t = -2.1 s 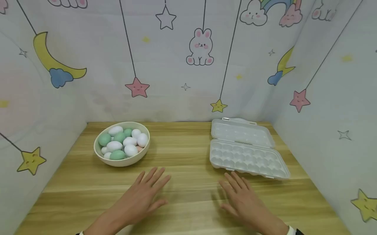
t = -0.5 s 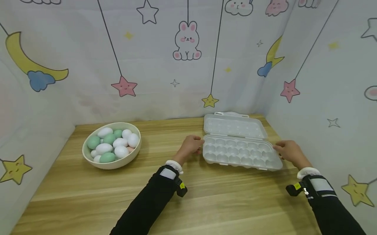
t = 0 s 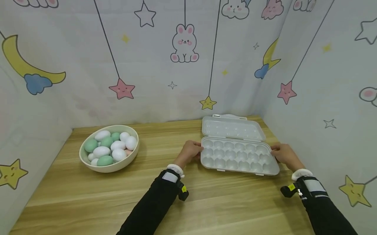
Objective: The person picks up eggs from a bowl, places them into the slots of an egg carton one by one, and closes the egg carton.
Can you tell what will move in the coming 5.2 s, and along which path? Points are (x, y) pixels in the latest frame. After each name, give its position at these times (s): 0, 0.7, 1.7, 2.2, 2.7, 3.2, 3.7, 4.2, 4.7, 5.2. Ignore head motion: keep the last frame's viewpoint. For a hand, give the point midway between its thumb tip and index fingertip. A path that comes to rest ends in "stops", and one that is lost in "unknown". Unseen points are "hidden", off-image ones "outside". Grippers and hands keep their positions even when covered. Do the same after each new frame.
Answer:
clear plastic egg carton: (237, 146) (233, 149) (211, 162) (199, 166) (191, 169) stops
left hand: (200, 147) (195, 155) (172, 174) (159, 183) (150, 188) (147, 188) (146, 187) (142, 179) (129, 141) (130, 134)
right hand: (266, 150) (262, 154) (243, 163) (231, 166) (224, 167) stops

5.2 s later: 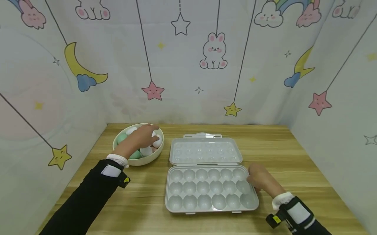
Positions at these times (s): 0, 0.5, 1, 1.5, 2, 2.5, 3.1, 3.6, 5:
white egg: (157, 141) (157, 142) (158, 141) (159, 138) (160, 133) (169, 143) (176, 165) (177, 174) (179, 173)
left hand: (157, 133) (159, 135) (160, 137) (160, 138) (161, 130) (171, 143) (178, 165) (178, 173) (179, 171)

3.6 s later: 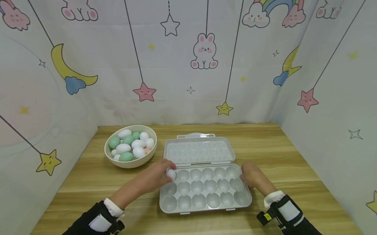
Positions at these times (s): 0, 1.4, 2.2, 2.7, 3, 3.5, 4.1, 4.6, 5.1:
left hand: (171, 174) (172, 171) (159, 159) (139, 143) (135, 143) (138, 144) (141, 148) (142, 150) (142, 151)

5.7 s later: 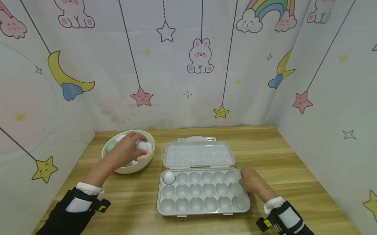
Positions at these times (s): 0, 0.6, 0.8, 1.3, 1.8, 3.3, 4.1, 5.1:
white egg: (142, 147) (161, 161) (163, 169) (165, 181) (169, 190) stops
left hand: (144, 146) (163, 162) (164, 170) (164, 179) (168, 189) (169, 191) (170, 188) (147, 138)

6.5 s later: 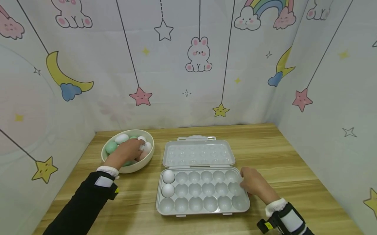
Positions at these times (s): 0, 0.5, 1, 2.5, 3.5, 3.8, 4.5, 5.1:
white egg: (140, 147) (140, 136) (150, 147) (166, 205) stops
left hand: (141, 146) (142, 134) (150, 145) (168, 201) (164, 198) (158, 189) (137, 150) (128, 144)

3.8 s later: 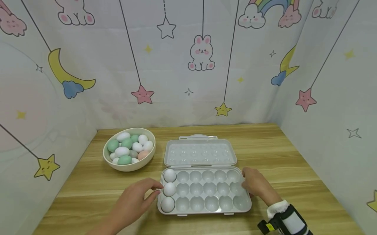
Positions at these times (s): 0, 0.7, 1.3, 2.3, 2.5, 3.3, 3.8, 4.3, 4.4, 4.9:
white egg: (122, 151) hidden hidden (124, 151) (124, 151) (123, 147) (142, 132) (172, 145) (177, 151) (184, 170)
left hand: (159, 188) (139, 149) (129, 142) (125, 149) (125, 150) (123, 145) (140, 130) (171, 144) (175, 148) (183, 167)

